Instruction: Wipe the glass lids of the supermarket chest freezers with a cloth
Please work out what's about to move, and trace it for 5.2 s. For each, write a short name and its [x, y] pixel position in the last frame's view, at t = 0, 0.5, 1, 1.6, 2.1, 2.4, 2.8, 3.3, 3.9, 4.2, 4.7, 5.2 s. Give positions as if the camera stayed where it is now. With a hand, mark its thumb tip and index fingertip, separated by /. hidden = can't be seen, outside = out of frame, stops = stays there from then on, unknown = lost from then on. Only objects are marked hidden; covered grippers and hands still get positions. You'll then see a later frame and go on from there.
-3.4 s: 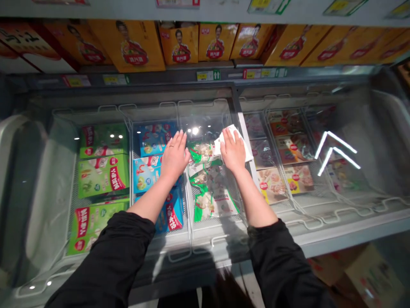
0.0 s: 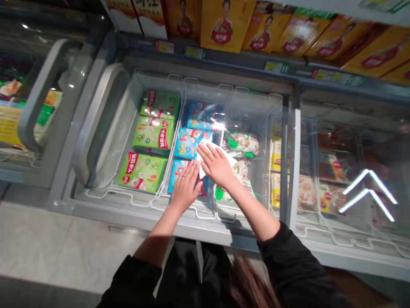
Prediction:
white cloth: [215, 161] [199, 174] [239, 182] [265, 198] [276, 220] [256, 227] [291, 209] [265, 206] [306, 228] [313, 189] [316, 124] [313, 135]
left hand: [204, 182]/[204, 165] [185, 191]/[182, 173] [223, 207]/[225, 189] [236, 221]/[240, 204] [238, 223]/[243, 207] [239, 224]/[244, 208] [240, 224]/[248, 209] [241, 223]/[253, 210] [250, 227]/[264, 213] [293, 210]/[304, 195] [306, 165]/[312, 145] [302, 183]/[300, 165]
right hand: [207, 163]/[202, 149] [189, 179]/[184, 165] [228, 183]/[227, 168] [257, 197]/[261, 182] [266, 219]/[267, 202] [244, 226]/[240, 210] [281, 204]/[286, 189] [254, 205]/[251, 191] [297, 224]/[301, 207] [306, 190]/[306, 174] [309, 125]/[308, 111] [307, 135]/[309, 122]

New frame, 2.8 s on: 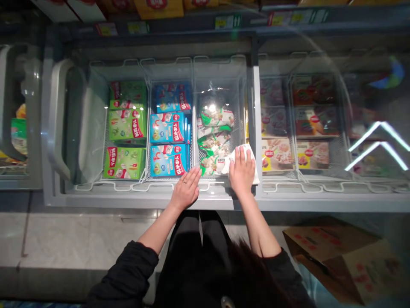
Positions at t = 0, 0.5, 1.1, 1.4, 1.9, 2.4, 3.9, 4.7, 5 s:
white cloth: [242, 164] [217, 166] [254, 177] [259, 142] [262, 76] [260, 88] [258, 133] [254, 86] [256, 128]
left hand: [199, 186]/[203, 172] [199, 185]/[204, 171] [203, 185]/[211, 171] [237, 163]/[246, 147] [251, 119]/[252, 98] [247, 138]/[244, 121] [234, 196]/[238, 178] [232, 191]/[234, 172] [233, 196]/[233, 178]
right hand: [233, 162]/[237, 147] [207, 167]/[203, 155] [246, 175]/[250, 160] [254, 144]/[253, 129] [254, 78]/[252, 63] [254, 90]/[255, 75] [251, 135]/[254, 119] [246, 87]/[251, 73] [248, 129]/[252, 114]

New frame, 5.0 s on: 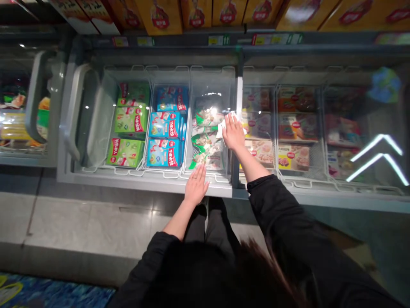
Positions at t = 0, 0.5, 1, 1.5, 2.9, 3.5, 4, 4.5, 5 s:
white cloth: [231, 128] [220, 191] [264, 200] [263, 177] [266, 140] [262, 145] [267, 134] [263, 125] [261, 121]
left hand: [209, 182]/[209, 167] [210, 186]/[207, 172] [234, 188]/[233, 174] [246, 155]/[245, 142] [242, 152]/[246, 138] [242, 152]/[245, 138] [242, 152]/[248, 136] [240, 150]/[244, 138] [241, 150]/[245, 136]
right hand: [224, 129]/[228, 117] [215, 193]/[216, 180] [256, 199]/[256, 186] [256, 177]/[258, 163] [258, 142]/[256, 130] [254, 148]/[251, 137] [258, 137]/[258, 124] [255, 126]/[255, 113] [254, 120]/[253, 108]

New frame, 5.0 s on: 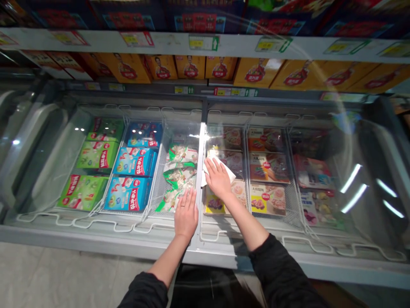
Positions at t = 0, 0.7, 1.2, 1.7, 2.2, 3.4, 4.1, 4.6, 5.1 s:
white cloth: [217, 173] [221, 153] [224, 143] [225, 136] [225, 134] [246, 142] [259, 162] [242, 165] [244, 172]
left hand: [195, 206]/[199, 190] [202, 145]/[203, 134] [203, 144]/[206, 133] [204, 145]/[207, 132] [203, 145]/[207, 133] [206, 146]/[206, 135] [206, 148]/[206, 136] [207, 148]/[207, 137] [207, 188]/[209, 175]
right hand: [210, 171]/[208, 158] [215, 156]/[214, 143] [217, 143]/[216, 131] [218, 138]/[216, 127] [219, 135]/[218, 124] [240, 142]/[239, 132] [250, 159]/[255, 149] [237, 164]/[239, 153] [236, 176]/[234, 162]

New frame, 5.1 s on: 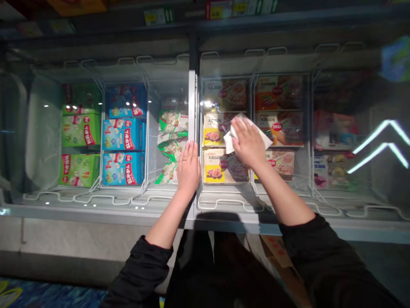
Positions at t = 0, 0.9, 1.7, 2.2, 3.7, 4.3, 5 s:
white cloth: [246, 136] [216, 196] [227, 193] [253, 172] [276, 138] [295, 143] [308, 183]
left hand: [199, 159]/[199, 143] [200, 167]/[197, 152] [204, 171]/[203, 153] [217, 180]/[232, 168] [241, 121]/[242, 106] [241, 134]/[246, 120] [259, 199]/[267, 184]
right hand: [235, 142]/[233, 124] [205, 205]/[198, 190] [218, 194]/[213, 178] [241, 174]/[238, 158] [266, 144]/[258, 128] [283, 148]/[281, 132] [295, 187]/[295, 171]

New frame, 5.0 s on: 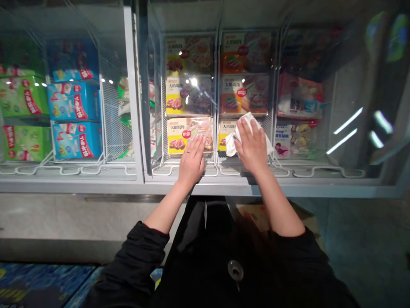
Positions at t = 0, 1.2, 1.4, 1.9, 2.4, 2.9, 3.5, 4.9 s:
white cloth: [249, 137] [287, 162] [257, 178] [314, 192] [323, 192] [370, 190] [315, 158] [291, 61]
left hand: [202, 157]/[208, 140] [206, 160]/[211, 144] [206, 161]/[212, 144] [263, 181]/[277, 165] [327, 185]/[340, 170] [317, 178]/[330, 161] [242, 142]/[244, 122] [252, 67]/[256, 39]
right hand: [237, 143]/[238, 125] [282, 160]/[288, 144] [252, 179]/[249, 163] [303, 195]/[307, 179] [303, 199]/[298, 187] [352, 188]/[357, 172] [293, 163]/[300, 144] [272, 67]/[278, 39]

